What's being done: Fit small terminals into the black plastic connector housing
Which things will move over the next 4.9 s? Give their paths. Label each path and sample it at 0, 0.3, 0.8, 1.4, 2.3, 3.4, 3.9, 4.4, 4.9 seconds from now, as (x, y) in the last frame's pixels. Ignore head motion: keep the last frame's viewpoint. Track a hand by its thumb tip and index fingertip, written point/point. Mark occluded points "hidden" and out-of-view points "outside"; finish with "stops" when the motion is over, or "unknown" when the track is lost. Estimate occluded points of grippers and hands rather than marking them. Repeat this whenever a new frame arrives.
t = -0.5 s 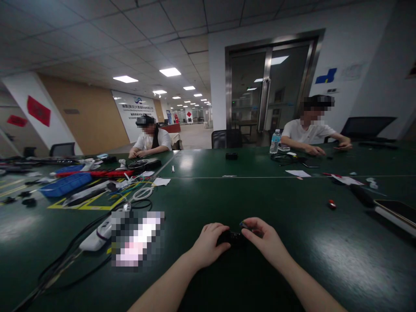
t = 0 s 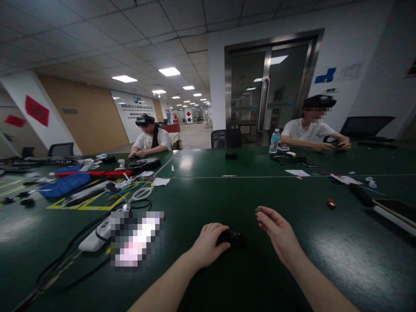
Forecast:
small metal terminal: (257, 211) (266, 207) (270, 205) (271, 205) (257, 210) (233, 237) stops
right hand: (259, 213)/(258, 208) (267, 207)/(264, 206) (272, 206)/(270, 204) (275, 204)/(271, 203) (258, 213)/(258, 208) (236, 249)/(230, 242) (239, 248)/(233, 232) (241, 247)/(235, 228) (242, 245)/(237, 227)

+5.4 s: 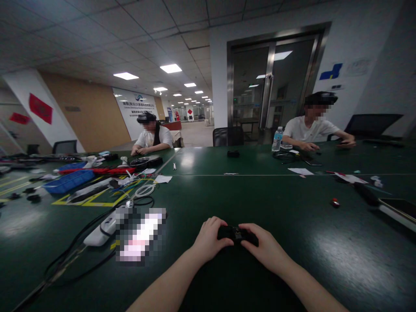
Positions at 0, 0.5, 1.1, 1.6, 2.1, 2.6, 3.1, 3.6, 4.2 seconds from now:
small metal terminal: (238, 234) (236, 233) (237, 235) (237, 236) (237, 235) (238, 235) (243, 228) (253, 213) (263, 208)
left hand: (232, 244)/(227, 228) (228, 239)/(228, 222) (231, 244)/(228, 219) (231, 244)/(232, 228) stops
right hand: (244, 243)/(238, 227) (243, 242)/(237, 229) (242, 242)/(235, 230) (240, 244)/(235, 233) (241, 244)/(236, 236) (241, 243)/(237, 236) (244, 232)/(242, 226) (254, 219)/(253, 210) (266, 209)/(264, 206)

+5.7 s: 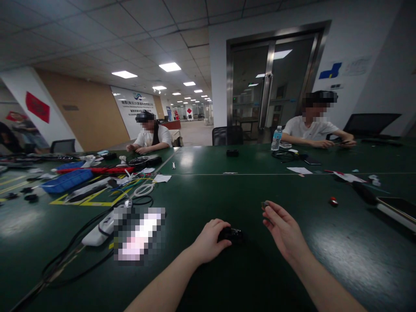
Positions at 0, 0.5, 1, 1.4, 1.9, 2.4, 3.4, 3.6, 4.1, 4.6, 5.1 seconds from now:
small metal terminal: (264, 205) (255, 209) (241, 224) (234, 235) stops
right hand: (267, 208)/(266, 202) (256, 214)/(256, 207) (244, 229)/(241, 221) (238, 244)/(232, 237) (237, 245)/(232, 239) (240, 244)/(234, 238) (241, 245)/(235, 231) stops

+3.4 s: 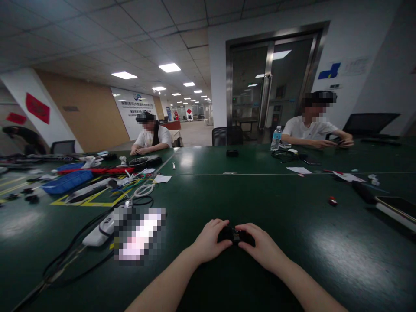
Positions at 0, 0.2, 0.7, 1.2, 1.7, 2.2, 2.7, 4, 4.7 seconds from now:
left hand: (230, 245)/(231, 223) (231, 245)/(231, 225) (229, 243)/(231, 229) stops

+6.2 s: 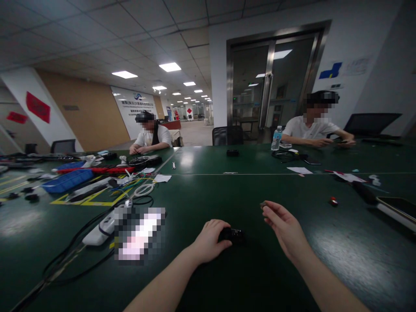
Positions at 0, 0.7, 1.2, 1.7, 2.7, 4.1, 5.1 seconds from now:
small metal terminal: (263, 205) (269, 202) (271, 203) (271, 202) (268, 203) (235, 236) (235, 236)
right hand: (265, 208)/(263, 202) (272, 203)/(271, 199) (275, 203)/(274, 199) (274, 203)/(273, 198) (271, 204)/(270, 200) (238, 245)/(233, 239) (239, 244)/(233, 238)

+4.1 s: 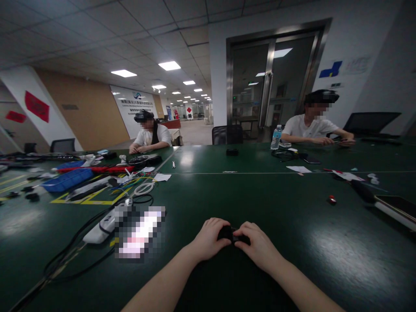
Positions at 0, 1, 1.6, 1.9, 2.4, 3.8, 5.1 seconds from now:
left hand: (229, 244)/(231, 228) (229, 244)/(231, 227) (227, 239)/(230, 223) (226, 240)/(228, 218) (231, 240)/(223, 206) (228, 237)/(232, 218) (233, 239)/(230, 218)
right hand: (237, 243)/(232, 238) (238, 242)/(232, 236) (240, 242)/(236, 224) (240, 241)/(235, 224) (241, 236)/(235, 219) (243, 235)/(236, 217) (239, 238)/(233, 229)

